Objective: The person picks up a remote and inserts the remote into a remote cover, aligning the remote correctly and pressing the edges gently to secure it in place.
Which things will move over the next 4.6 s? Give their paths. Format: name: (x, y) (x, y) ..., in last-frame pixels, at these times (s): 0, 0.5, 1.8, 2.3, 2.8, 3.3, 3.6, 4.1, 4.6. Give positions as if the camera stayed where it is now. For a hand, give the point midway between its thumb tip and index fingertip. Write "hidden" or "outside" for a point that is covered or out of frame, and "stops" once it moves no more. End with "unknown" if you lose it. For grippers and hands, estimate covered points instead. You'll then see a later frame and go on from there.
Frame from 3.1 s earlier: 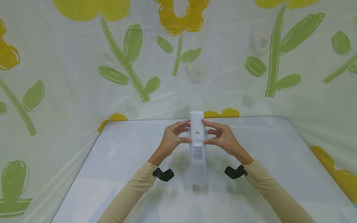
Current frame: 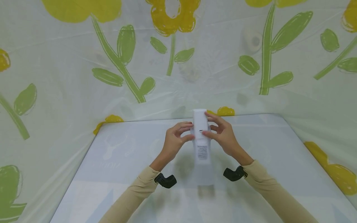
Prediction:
left hand: (193, 131) (190, 138) (189, 132) (190, 130) (191, 131) (193, 136) (194, 137) (194, 134) (191, 128)
right hand: (203, 123) (201, 123) (205, 140) (205, 140) (202, 134) (204, 128) (203, 130) (203, 129) (203, 134)

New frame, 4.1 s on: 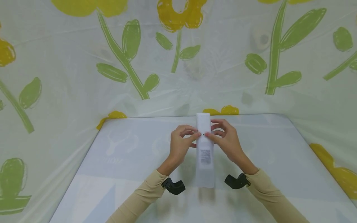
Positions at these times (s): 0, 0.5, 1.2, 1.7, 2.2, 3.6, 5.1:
translucent remote cover: (205, 157) (202, 154) (203, 155) (205, 155) (207, 158) (204, 155) (198, 152)
left hand: (199, 132) (195, 127) (197, 127) (196, 130) (197, 138) (197, 126) (195, 129)
right hand: (208, 128) (208, 133) (209, 136) (210, 130) (209, 130) (211, 135) (203, 131)

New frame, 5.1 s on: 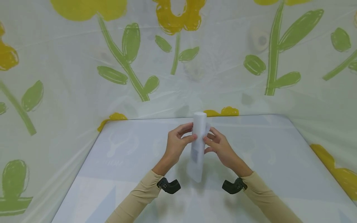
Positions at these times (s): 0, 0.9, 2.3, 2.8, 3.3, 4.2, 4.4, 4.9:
white remote control: (198, 141) (200, 144) (201, 143) (201, 147) (201, 148) (202, 152) stops
translucent remote cover: (197, 153) (202, 155) (203, 154) (203, 158) (203, 158) (202, 163) stops
right hand: (202, 132) (200, 133) (205, 129) (203, 133) (204, 134) (209, 137) (209, 136) (211, 131)

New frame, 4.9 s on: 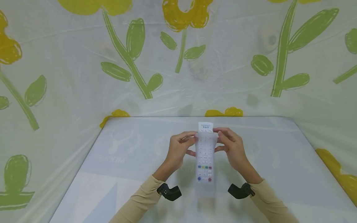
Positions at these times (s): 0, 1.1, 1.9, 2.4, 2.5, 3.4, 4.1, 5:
white remote control: (205, 152) (205, 160) (206, 163) (207, 162) (207, 162) (207, 165) (204, 165) (209, 166)
right hand: (215, 132) (210, 134) (212, 145) (213, 140) (215, 139) (212, 140) (212, 146) (215, 142)

